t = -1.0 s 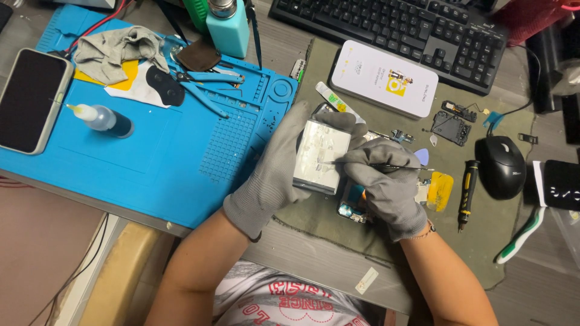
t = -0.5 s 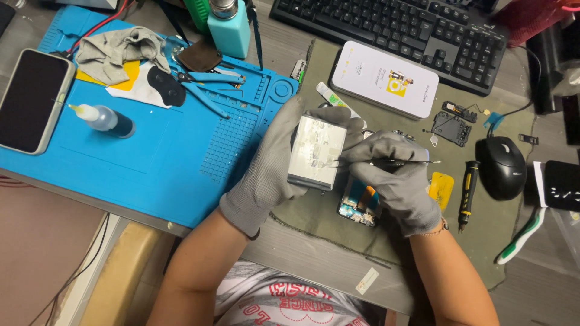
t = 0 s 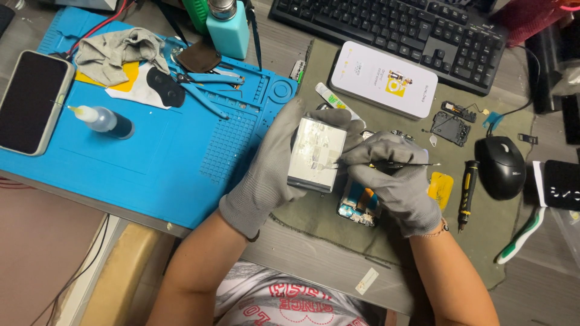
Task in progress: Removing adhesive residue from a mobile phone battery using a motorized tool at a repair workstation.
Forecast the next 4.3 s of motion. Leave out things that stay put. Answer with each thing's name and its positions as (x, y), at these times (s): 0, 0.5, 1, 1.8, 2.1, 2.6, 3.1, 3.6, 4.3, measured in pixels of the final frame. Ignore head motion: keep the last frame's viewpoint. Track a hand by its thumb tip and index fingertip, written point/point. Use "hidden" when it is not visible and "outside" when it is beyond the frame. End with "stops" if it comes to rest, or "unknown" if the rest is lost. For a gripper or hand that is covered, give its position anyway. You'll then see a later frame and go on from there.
silver phone battery: (316, 154) (316, 155) (317, 155) (311, 145) (310, 141) (312, 138) (311, 139) (314, 143) (264, 152)
black tweezers: (386, 164) (384, 165) (380, 168) (397, 160) (400, 151) (402, 150) (398, 154) (397, 152) (374, 128)
left hand: (316, 88)/(351, 111) (311, 94)/(344, 110) (312, 95)/(342, 111) (299, 98)/(330, 103) (293, 94)/(332, 98) (292, 92)/(335, 94) (292, 92)/(335, 95) (297, 95)/(340, 100) (220, 101)/(273, 94)
right hand: (369, 150)/(369, 151) (365, 146)/(368, 150) (365, 147)/(367, 155) (378, 152)/(387, 153) (377, 144)/(381, 143) (372, 139)/(372, 130) (365, 143)/(365, 135) (368, 147)/(368, 144) (340, 125)/(339, 126)

